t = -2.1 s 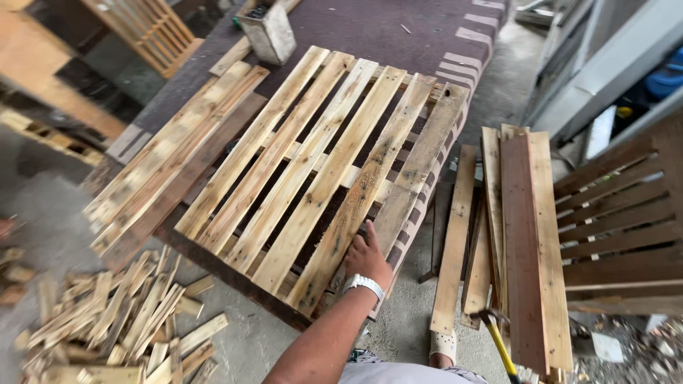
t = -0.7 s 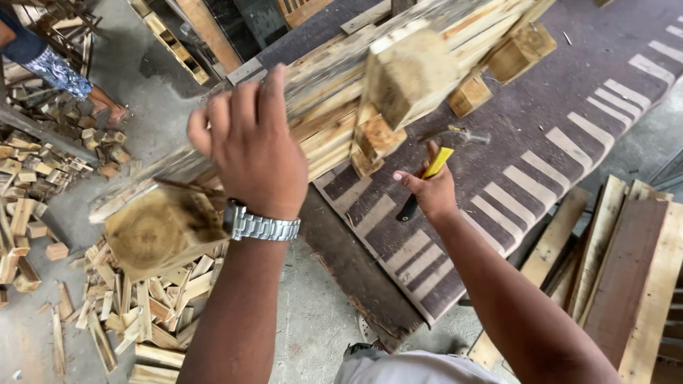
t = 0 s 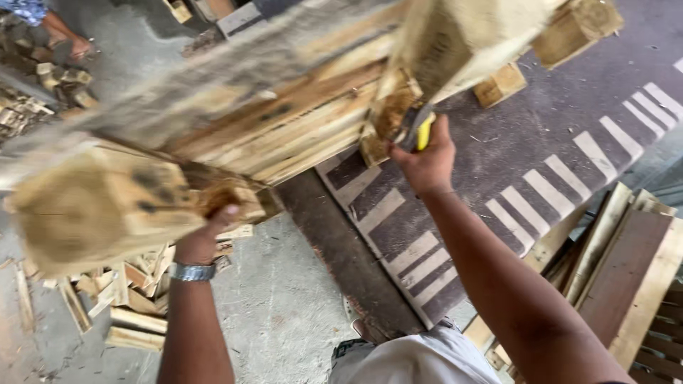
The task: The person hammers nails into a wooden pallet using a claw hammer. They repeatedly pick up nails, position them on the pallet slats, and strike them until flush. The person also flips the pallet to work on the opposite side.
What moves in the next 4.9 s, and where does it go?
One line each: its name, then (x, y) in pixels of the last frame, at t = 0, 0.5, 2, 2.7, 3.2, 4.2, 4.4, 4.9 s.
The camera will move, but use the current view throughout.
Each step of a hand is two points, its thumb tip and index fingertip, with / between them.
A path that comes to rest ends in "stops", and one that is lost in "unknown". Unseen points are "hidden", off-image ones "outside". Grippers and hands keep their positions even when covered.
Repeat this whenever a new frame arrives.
wooden pallet with block feet: (341, 91) (400, 132) (415, 192) (411, 196) (416, 196) (418, 194) (413, 197) (410, 194)
yellow-handled claw hammer: (423, 131) (502, 93) (532, 171) outside outside (591, 167) outside (662, 157)
left hand: (229, 205)/(191, 174) (200, 233)/(196, 196) (320, 240)/(304, 239) (314, 243)/(298, 244) (318, 243)/(305, 246) (315, 243)/(302, 247) (313, 245)/(297, 245) (312, 242)/(297, 242)
right hand: (392, 140)/(418, 119) (460, 121)/(490, 106) (533, 186)/(528, 176) (674, 152)/outside (647, 176)/(642, 178) (586, 197)/(584, 203) outside/(674, 145) (637, 179)/(630, 187)

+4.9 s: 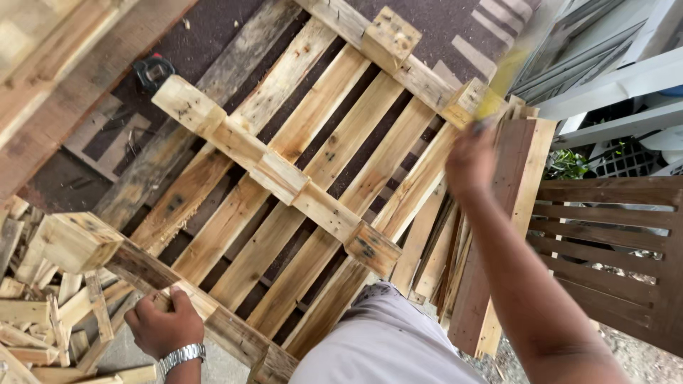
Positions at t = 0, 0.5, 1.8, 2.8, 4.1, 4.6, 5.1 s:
yellow-handled claw hammer: (496, 91) (429, 112) (426, 110) outside (360, 2) (346, 36) (386, 3)
left hand: (175, 289)/(157, 296) (174, 289)/(155, 297) (177, 287)/(158, 294) (180, 290)/(163, 294) (182, 296)/(164, 298) (182, 291)/(164, 291) (187, 295)/(170, 299)
right hand: (478, 122)/(475, 128) (439, 113)/(434, 127) (419, 135)/(423, 142) (398, 21)/(407, 12) (361, 39)/(371, 33) (361, 80)/(370, 71) (390, 33)/(398, 36)

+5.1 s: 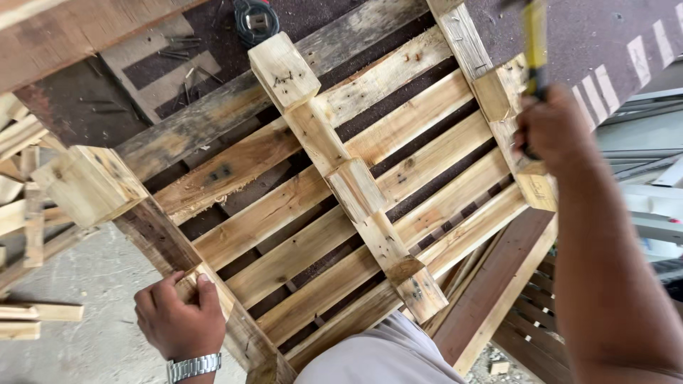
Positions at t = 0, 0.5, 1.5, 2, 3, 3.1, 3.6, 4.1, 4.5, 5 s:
wooden pallet with block feet: (347, 194) (350, 193) (347, 194) (329, 223) (349, 222) (355, 220) (363, 220) (362, 229) (360, 224) (359, 222)
yellow-handled claw hammer: (535, 59) (576, 8) (400, 122) (309, 290) (414, 192) (441, 164) (560, 53) (478, 112) (476, 120) (475, 130)
left hand: (202, 280)/(182, 279) (207, 278)/(188, 281) (210, 263)/(191, 266) (229, 293)/(192, 249) (160, 221)/(163, 188) (173, 235)/(177, 209) (151, 292)/(179, 277) (159, 298)/(174, 285) (154, 301)/(177, 287) (139, 292)/(177, 281)
right hand: (526, 91)/(526, 95) (594, 32)/(583, 46) (408, 155)/(405, 164) (304, 334)/(306, 324) (378, 256)/(389, 241) (405, 217)/(415, 208) (546, 57)/(568, 57) (458, 148)/(481, 156) (485, 127)/(497, 138) (451, 159)/(458, 172)

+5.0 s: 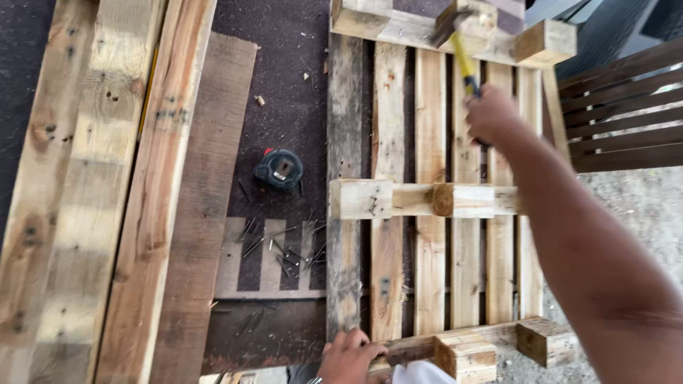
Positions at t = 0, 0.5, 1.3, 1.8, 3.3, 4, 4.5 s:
yellow-handled claw hammer: (464, 64) (468, 144) (424, 257) (421, 244) (545, 223) (474, 231) (500, 232)
right hand: (468, 100)/(476, 102) (482, 201)/(482, 203) (426, 295)/(426, 302) (420, 298)/(419, 299) (520, 269)/(516, 260) (499, 264)/(507, 265) (498, 285)/(498, 290)

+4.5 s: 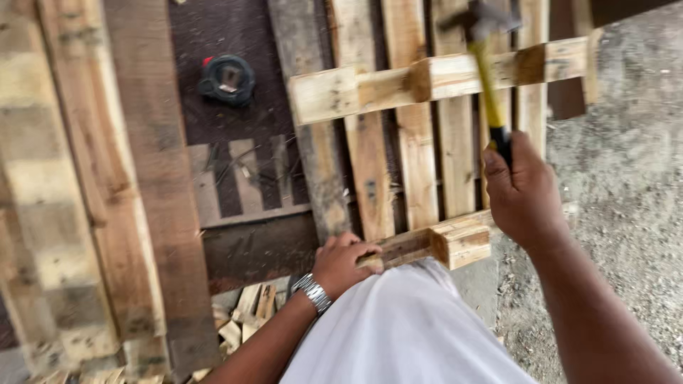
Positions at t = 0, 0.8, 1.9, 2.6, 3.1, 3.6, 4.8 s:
wooden pallet with block feet: (429, 85) (419, 88) (411, 80) (409, 83) (408, 80) (411, 78) (422, 77)
yellow-handled claw hammer: (491, 96) outside (530, 111) (520, 114) (522, 107) (522, 89) (513, 84)
left hand: (380, 271)/(377, 251) (370, 265)/(362, 256) (346, 250)/(339, 242) stops
right hand: (490, 156)/(491, 162) (657, 110)/(634, 125) (542, 153)/(541, 162) (530, 139)/(535, 144) (538, 143)/(542, 150) (530, 126)/(524, 143) (534, 132)/(533, 136)

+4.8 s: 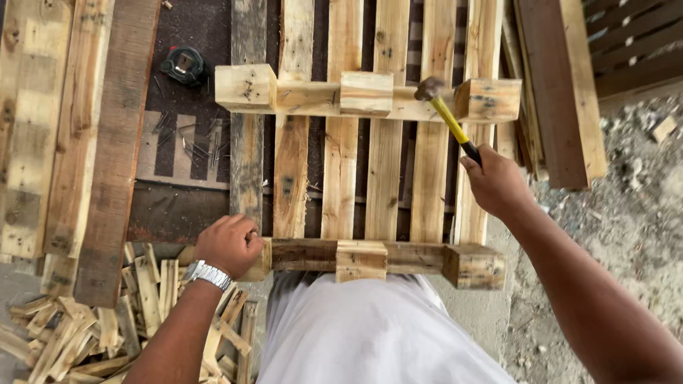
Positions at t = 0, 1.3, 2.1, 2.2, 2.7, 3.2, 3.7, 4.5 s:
wooden pallet with block feet: (363, 101) (356, 118) (352, 199) (354, 201) (354, 214) (349, 219) (347, 223) (350, 217)
yellow-handled claw hammer: (451, 123) (448, 147) (308, 309) (317, 305) (316, 312) (296, 306) (294, 304) (297, 274)
left hand: (252, 235)/(249, 236) (253, 231)/(249, 232) (263, 223)/(260, 227) stops
right hand: (468, 174)/(472, 179) (452, 185)/(458, 198) (305, 341)/(312, 341) (316, 341)/(320, 345) (302, 341)/(303, 345) (297, 336)/(301, 332) (289, 327)/(294, 319) (299, 316)/(300, 325)

